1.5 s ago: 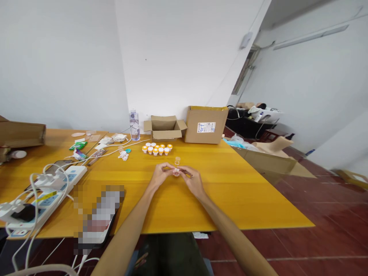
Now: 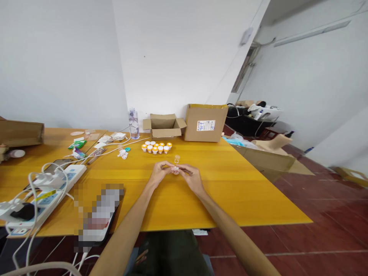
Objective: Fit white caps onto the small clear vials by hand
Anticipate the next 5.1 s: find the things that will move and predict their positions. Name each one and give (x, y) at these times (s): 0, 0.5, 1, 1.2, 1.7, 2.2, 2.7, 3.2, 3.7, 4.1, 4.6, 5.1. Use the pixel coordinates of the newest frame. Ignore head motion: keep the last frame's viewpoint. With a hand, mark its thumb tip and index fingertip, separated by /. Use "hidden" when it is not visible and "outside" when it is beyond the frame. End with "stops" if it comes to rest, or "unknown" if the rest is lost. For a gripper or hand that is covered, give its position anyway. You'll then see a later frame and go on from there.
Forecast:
small white cap: (175, 169) (175, 169) (175, 168) (175, 168) (176, 167) (176, 167) (176, 167) (168, 163) (158, 158) (157, 159) (163, 163) (168, 163)
left hand: (177, 169)/(174, 168) (177, 169)/(174, 168) (177, 169)/(175, 168) (177, 168)/(175, 168) (178, 170)/(175, 167) (178, 169)/(176, 167) (178, 167)/(175, 166) (167, 159)/(167, 159) (160, 158)/(158, 155) (159, 159)/(158, 154) (165, 162)/(164, 160) (171, 168)/(170, 160)
right hand: (177, 170)/(174, 168) (177, 170)/(174, 168) (177, 169)/(174, 169) (177, 170)/(174, 168) (178, 168)/(176, 167) (178, 169)/(176, 167) (179, 168)/(176, 167) (175, 170)/(173, 167) (165, 172)/(161, 168) (163, 171)/(161, 175) (169, 166)/(164, 168) (171, 165)/(167, 166)

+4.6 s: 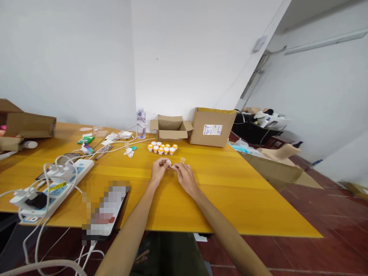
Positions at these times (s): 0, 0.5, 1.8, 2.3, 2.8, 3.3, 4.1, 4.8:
small white cap: (169, 163) (174, 164) stops
left hand: (171, 162)/(170, 160) (177, 169)/(176, 161) (178, 168)/(177, 165) stops

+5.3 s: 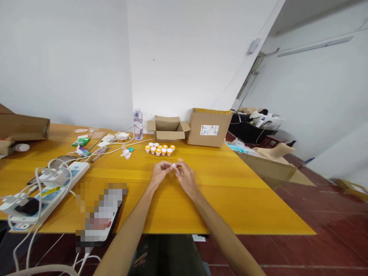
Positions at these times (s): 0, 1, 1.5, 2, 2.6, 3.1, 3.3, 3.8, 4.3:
small white cap: (174, 166) (175, 166) (175, 165) (175, 166) (175, 165) (175, 165) (176, 165) (185, 162) (181, 164)
left hand: (176, 168)/(172, 167) (175, 169)/(173, 167) (176, 169)/(172, 168) (176, 169)/(173, 168) (176, 167)/(173, 167) (176, 167)/(173, 168) (177, 168)/(174, 168) (182, 178)/(180, 168) (179, 177)/(181, 173)
right hand: (175, 167)/(173, 167) (174, 166)/(172, 166) (174, 166)/(173, 166) (174, 165)/(172, 166) (175, 165)/(174, 165) (175, 165)/(175, 167) (175, 166)/(174, 167) (186, 160)/(185, 162) (181, 164)/(182, 167)

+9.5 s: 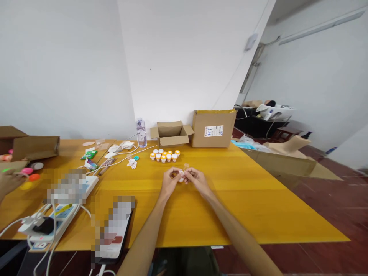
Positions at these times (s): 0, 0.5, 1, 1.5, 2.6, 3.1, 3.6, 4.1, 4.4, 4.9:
left hand: (183, 173)/(182, 172) (185, 175)/(183, 173) (183, 175)/(182, 174) (185, 176)/(185, 175) (182, 184)/(182, 176) stops
right hand: (184, 172)/(184, 176) (184, 172)/(183, 176) (180, 174)/(180, 175) (184, 171)/(184, 172) (186, 174)/(184, 173) (184, 177)/(179, 176) (183, 177)/(179, 178) (183, 177)/(177, 178) stops

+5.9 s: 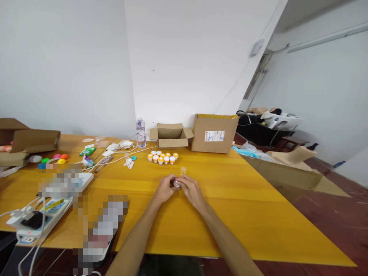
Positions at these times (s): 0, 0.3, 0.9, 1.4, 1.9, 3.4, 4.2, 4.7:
left hand: (179, 189)/(180, 182) (179, 189)/(180, 183) (180, 188)/(180, 183) (180, 187)/(180, 182) (180, 187)/(180, 180) (180, 183)/(180, 174) (179, 182)/(178, 176) (179, 183)/(179, 177)
right hand: (178, 181)/(171, 182) (178, 181)/(171, 182) (177, 181)/(172, 182) (179, 182)/(172, 181) (179, 181)/(176, 182) (181, 178)/(180, 179) stops

